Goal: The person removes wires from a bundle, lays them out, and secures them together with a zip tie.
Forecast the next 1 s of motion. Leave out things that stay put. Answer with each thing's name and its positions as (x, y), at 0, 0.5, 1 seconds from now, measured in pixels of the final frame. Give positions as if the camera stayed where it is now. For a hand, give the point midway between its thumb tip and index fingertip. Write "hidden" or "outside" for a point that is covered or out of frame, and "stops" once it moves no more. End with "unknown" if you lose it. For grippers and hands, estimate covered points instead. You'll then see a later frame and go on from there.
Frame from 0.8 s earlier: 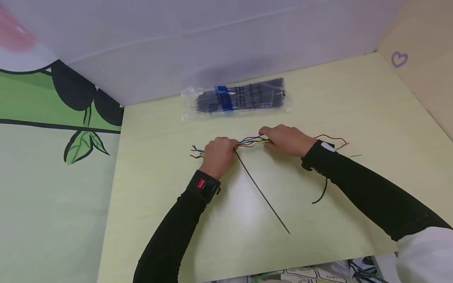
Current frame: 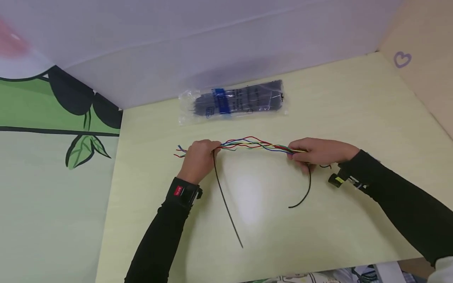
black zip tie: (225, 200) (212, 207) hidden

